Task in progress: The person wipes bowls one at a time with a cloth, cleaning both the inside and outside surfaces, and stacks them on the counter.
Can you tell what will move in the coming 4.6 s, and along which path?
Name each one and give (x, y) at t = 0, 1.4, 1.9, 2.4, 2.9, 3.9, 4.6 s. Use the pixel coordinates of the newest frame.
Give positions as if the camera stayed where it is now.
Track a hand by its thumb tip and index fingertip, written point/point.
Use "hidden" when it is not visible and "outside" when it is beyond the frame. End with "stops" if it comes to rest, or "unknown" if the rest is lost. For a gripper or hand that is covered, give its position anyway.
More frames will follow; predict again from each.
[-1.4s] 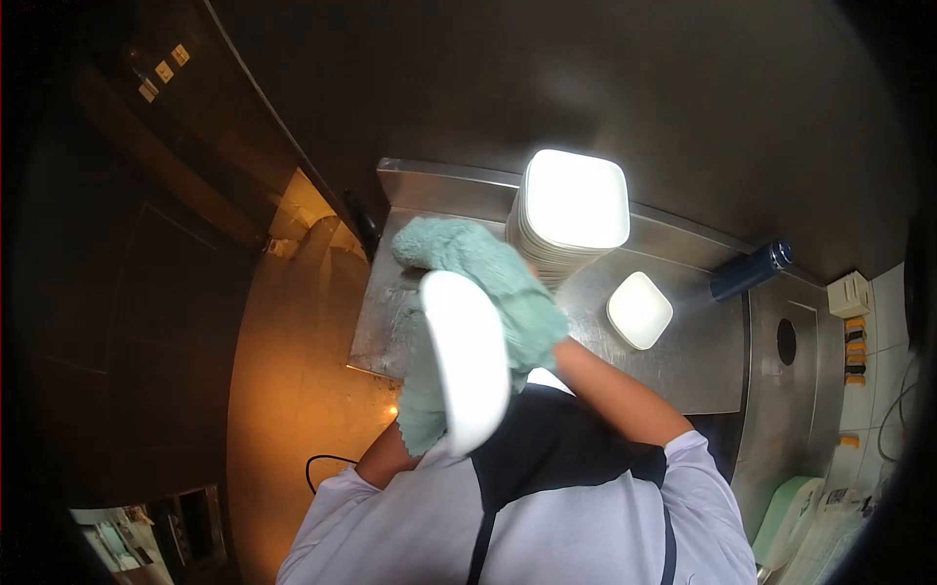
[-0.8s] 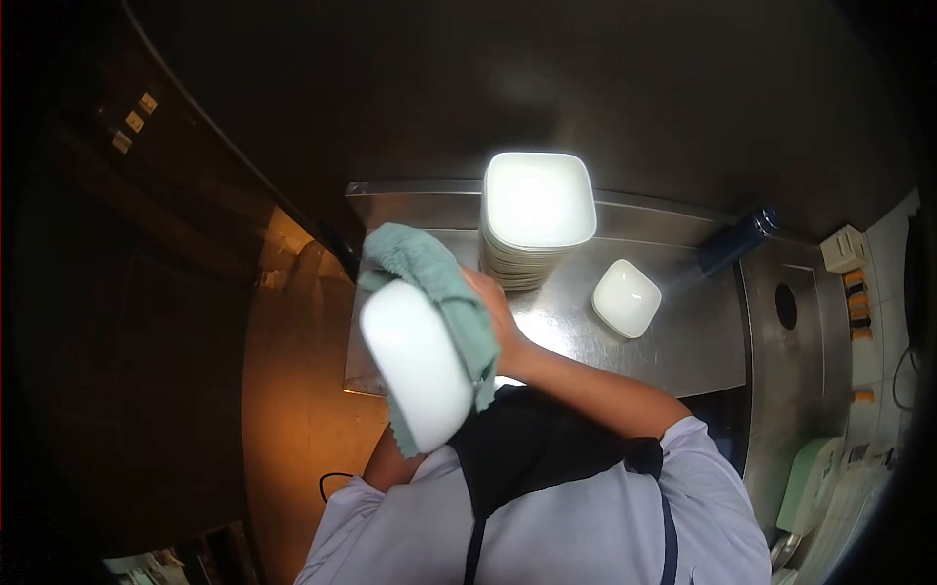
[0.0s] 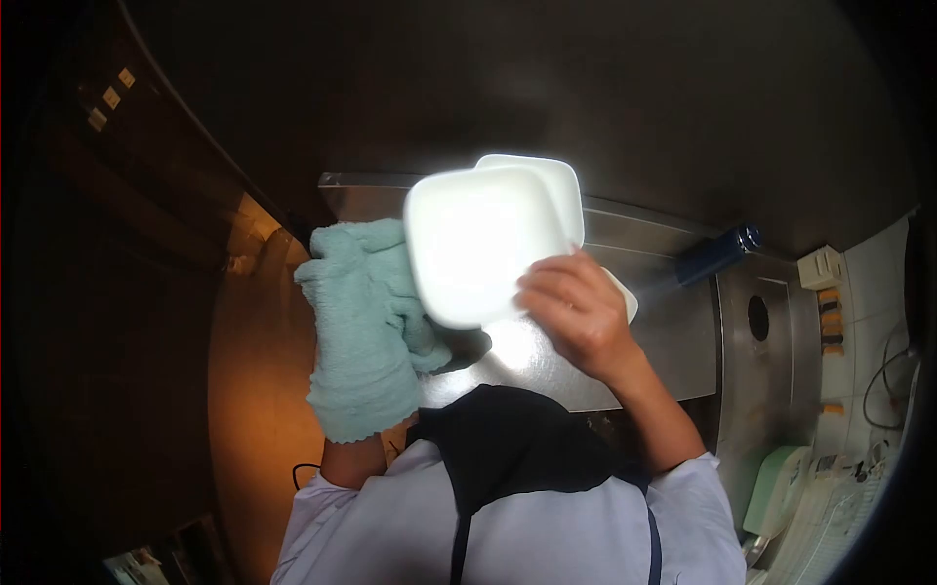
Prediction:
green cloth: (366, 325) (373, 315) (377, 316) (367, 313) (368, 393) (362, 358) (368, 357)
white square bowl: (486, 244) (526, 199) stops
white square bowl: (622, 298) (622, 298) (630, 315) (800, 362) (491, 351) (360, 272) (382, 310)
left hand: (345, 299)/(348, 279) (351, 283)/(351, 265) (356, 308)/(356, 290) (367, 318)/(367, 301) (386, 331)/(387, 310) (350, 317)/(351, 292) (367, 320)/(365, 296)
right hand: (536, 305)/(530, 300) (597, 352)/(597, 339) (599, 354)/(601, 351) (787, 396)/(786, 390) (531, 422)/(525, 412) (368, 325)/(365, 298) (396, 279)/(408, 267)

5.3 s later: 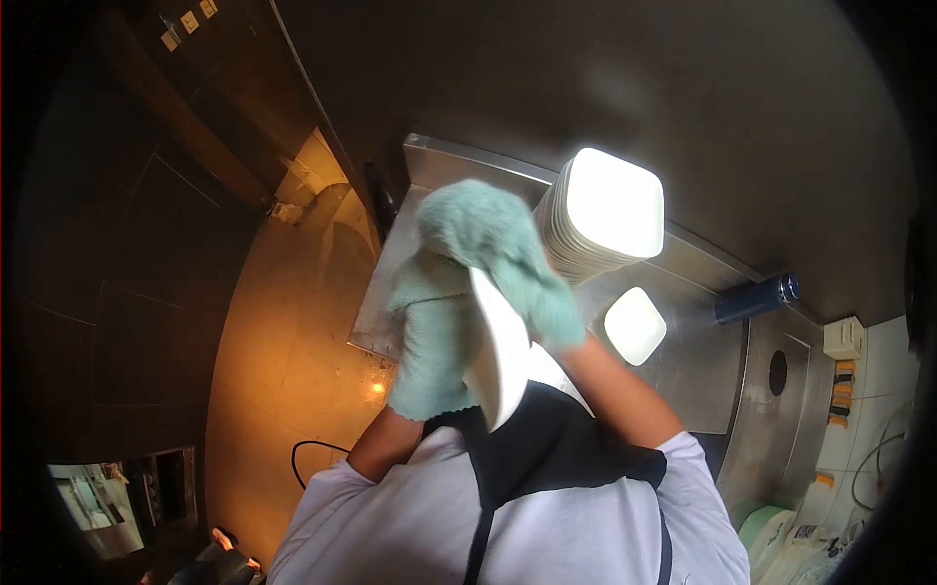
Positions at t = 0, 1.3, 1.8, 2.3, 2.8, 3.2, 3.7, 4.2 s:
green cloth: (466, 278) (406, 357) (466, 275) (487, 303) (496, 323) (553, 341) (598, 347) (585, 345)
white square bowl: (498, 348) (389, 239) (613, 211) (620, 205) stops
white square bowl: (634, 326) (634, 326) (634, 326) (634, 326) (634, 326) (636, 338) (678, 350) (671, 356)
left hand: (446, 298)/(451, 268) (399, 252)/(415, 237) (448, 218)/(467, 211) (466, 235)/(486, 234) (492, 266)/(505, 266) (586, 314)/(591, 317) (651, 338)/(650, 339) (643, 328)/(643, 324)
right hand: (486, 260)/(477, 211) (506, 370)/(501, 340) (638, 287)/(642, 271) (639, 263)/(640, 244) (631, 351)/(632, 338) (631, 385)/(630, 371) (669, 400)/(666, 364) (674, 386)/(696, 363)

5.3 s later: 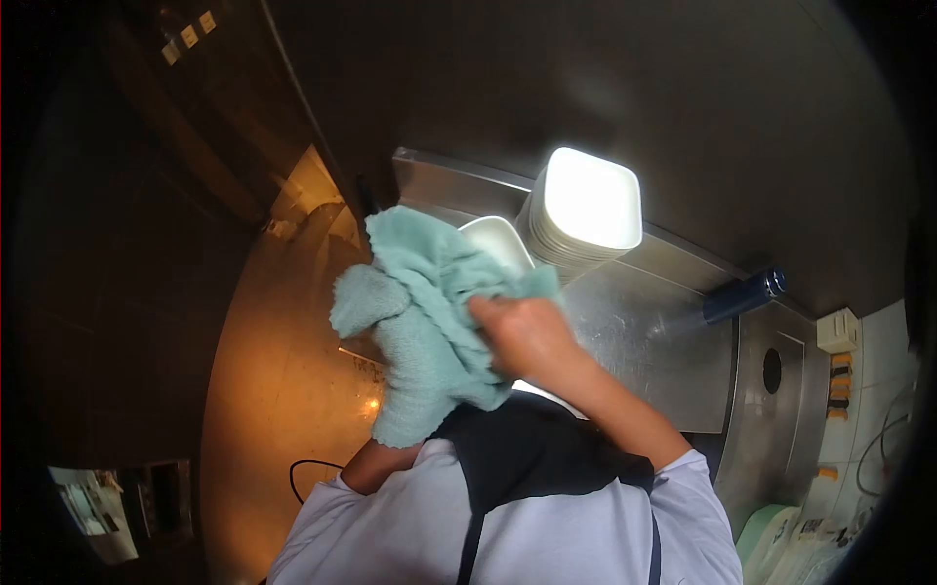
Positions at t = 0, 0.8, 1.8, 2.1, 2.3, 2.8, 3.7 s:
green cloth: (427, 314) (422, 309) (446, 284) (391, 322) (418, 289) (411, 272) (379, 250)
white square bowl: (490, 256) (438, 255) (370, 290) (398, 252) (396, 238) (392, 215) (477, 195)
left hand: (461, 316)/(452, 284) (432, 296)/(415, 264) (425, 281)/(413, 255) (449, 290)/(441, 263) (444, 284)/(437, 260) (389, 257)/(384, 250) (404, 233)/(401, 225)
right hand: (489, 323)/(488, 301) (451, 329)/(437, 298) (466, 326)/(469, 298) (425, 390)/(418, 346) (456, 261)/(438, 233) (464, 290)/(459, 259) (506, 276)/(508, 271)

